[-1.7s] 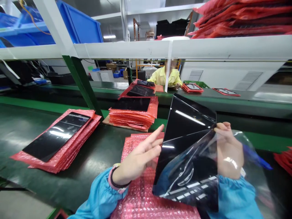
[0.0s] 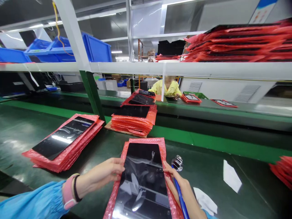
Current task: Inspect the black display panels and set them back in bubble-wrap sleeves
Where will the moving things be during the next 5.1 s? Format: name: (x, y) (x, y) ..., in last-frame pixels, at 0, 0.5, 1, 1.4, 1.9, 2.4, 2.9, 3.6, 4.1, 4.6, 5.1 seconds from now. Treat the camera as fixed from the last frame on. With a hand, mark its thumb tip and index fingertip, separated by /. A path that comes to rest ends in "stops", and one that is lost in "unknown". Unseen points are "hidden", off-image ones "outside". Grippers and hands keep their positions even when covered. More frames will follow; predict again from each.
black display panel: (142, 182) (145, 179) (97, 160) (103, 155) (104, 149) stops
red bubble-wrap sleeve: (142, 182) (144, 179) (96, 165) (102, 158) (103, 150) stops
black display panel: hidden hidden (144, 182) (144, 182) (144, 182) (145, 180) (148, 173) (148, 141) (148, 145) stops
blue pen: (180, 195) (188, 196) (200, 193) (182, 193) (179, 181) (180, 182) (191, 183) (203, 162) (197, 157) (200, 163) (199, 161)
left hand: (130, 170)/(131, 166) (139, 164)/(141, 153) (98, 151)/(101, 145) (101, 138)/(101, 136) (125, 166)/(126, 160) (126, 158)/(127, 158) (144, 161)/(145, 149) (138, 130)/(136, 118) (139, 135)/(136, 120) stops
right hand: (166, 177)/(162, 172) (171, 175)/(168, 172) (179, 173)/(170, 168) (156, 174)/(158, 181) (156, 177)/(166, 188) (157, 176)/(167, 188) (164, 170)/(169, 178) (179, 142)/(172, 138) (167, 143)/(165, 143) (169, 148)/(166, 147) (171, 144)/(166, 144)

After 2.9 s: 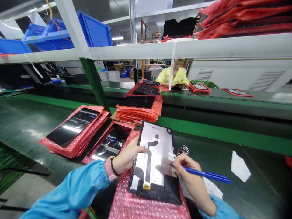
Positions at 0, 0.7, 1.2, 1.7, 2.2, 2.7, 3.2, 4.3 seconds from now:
black display panel: (155, 161) (155, 131) (155, 135) (156, 137) (156, 135) (157, 131) (165, 135) (173, 135)
blue pen: (201, 173) (217, 154) (210, 149) (215, 155) (213, 153) (205, 149) (208, 141) (214, 150)
left hand: (151, 151)/(151, 139) (144, 120)/(142, 108) (146, 125)/(142, 110) (147, 126)/(144, 111) (146, 126)/(142, 110) (146, 125)/(144, 116) (155, 137)/(170, 135) (139, 114)/(138, 115)
right hand: (172, 160)/(177, 167) (189, 133)/(181, 129) (177, 134)/(174, 134) (179, 139)/(175, 137) (180, 135)/(175, 135) (181, 128)/(177, 124) (197, 135)/(178, 132) (201, 143)/(186, 127)

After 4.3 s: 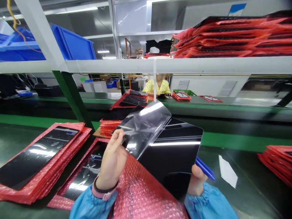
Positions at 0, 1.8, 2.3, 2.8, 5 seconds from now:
black display panel: (162, 152) (132, 153) (139, 167) (140, 168) (156, 166)
blue pen: (204, 168) (215, 193) (203, 182) (197, 196) (192, 150)
right hand: (190, 161)/(174, 142) (171, 165)/(169, 182) (168, 162)/(163, 171) (157, 178)/(153, 167) (171, 141)/(180, 137)

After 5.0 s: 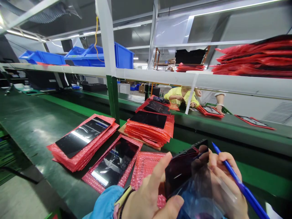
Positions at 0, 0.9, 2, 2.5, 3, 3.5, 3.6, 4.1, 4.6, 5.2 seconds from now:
black display panel: (192, 182) (185, 181) (224, 197) outside outside outside outside (120, 169) (122, 166) (130, 164)
red bubble-wrap sleeve: (146, 172) (146, 172) (146, 172) (146, 172) (177, 218) outside outside (117, 176) (120, 170) (130, 168)
blue pen: (238, 181) (244, 180) (223, 177) (200, 181) (183, 186) (198, 194) (206, 187) (211, 190) (218, 189) outside
left hand: (174, 205)/(165, 154) (158, 143)/(160, 131) (154, 137)/(160, 134) (144, 173)/(140, 169) (148, 180)/(138, 180) (157, 174)/(152, 166) (153, 173)/(150, 160) (115, 151)/(117, 141) (122, 140)/(122, 140) (141, 159)/(138, 161)
right hand: (209, 162)/(219, 161) (215, 159)/(223, 158) (200, 160)/(209, 152) (185, 171)/(188, 167) (173, 179)/(177, 164) (189, 179)/(188, 169) (198, 175)/(198, 165) (198, 175)/(196, 175) (207, 173)/(202, 168) outside

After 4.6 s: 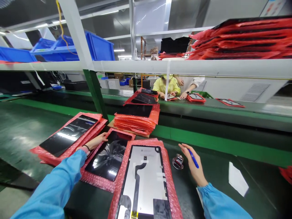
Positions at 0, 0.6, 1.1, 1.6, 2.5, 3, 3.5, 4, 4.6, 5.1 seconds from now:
black display panel: (110, 155) (113, 146) stops
red bubble-wrap sleeve: (109, 158) (112, 149) stops
black display panel: (145, 184) (145, 184) (145, 186) (146, 183) (156, 150) (153, 149) (155, 149) (165, 152) (171, 145) (173, 144)
blue pen: (193, 158) (183, 193) (178, 192) (189, 183) (207, 168) (209, 169) (203, 170) (210, 167) (208, 174) (227, 172)
left hand: (111, 133)/(112, 133) (129, 146)/(127, 148) (132, 160)/(128, 157) (142, 161)/(143, 149) (145, 131)/(141, 118) (143, 130)/(140, 118) (145, 133)/(140, 120) (156, 158)/(169, 156) (153, 155)/(161, 156) (141, 126)/(140, 127)
right hand: (184, 148)/(182, 145) (154, 187)/(165, 196) (156, 190)/(167, 198) (167, 168)/(162, 183) (174, 151)/(174, 154) (175, 151)/(168, 147) (174, 145)/(185, 158) (200, 156)/(177, 139) (187, 161)/(182, 139) (213, 163)/(204, 148)

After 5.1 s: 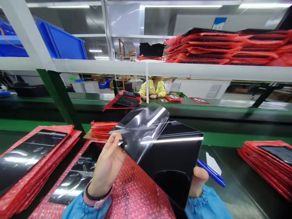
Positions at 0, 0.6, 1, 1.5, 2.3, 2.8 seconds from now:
black display panel: (157, 152) (129, 131) (129, 132) (131, 148) (129, 161) (134, 173)
blue pen: (210, 172) (181, 183) (193, 185) (195, 193) (191, 196) (189, 197)
left hand: (121, 136)/(120, 137) (88, 146)/(94, 147) (88, 143)/(93, 143) (92, 137)/(93, 140) (96, 134)/(94, 140) (98, 149)/(109, 152)
right hand: (197, 166)/(187, 150) (158, 165)/(168, 137) (163, 169)/(167, 142) (159, 171)/(157, 174) unknown

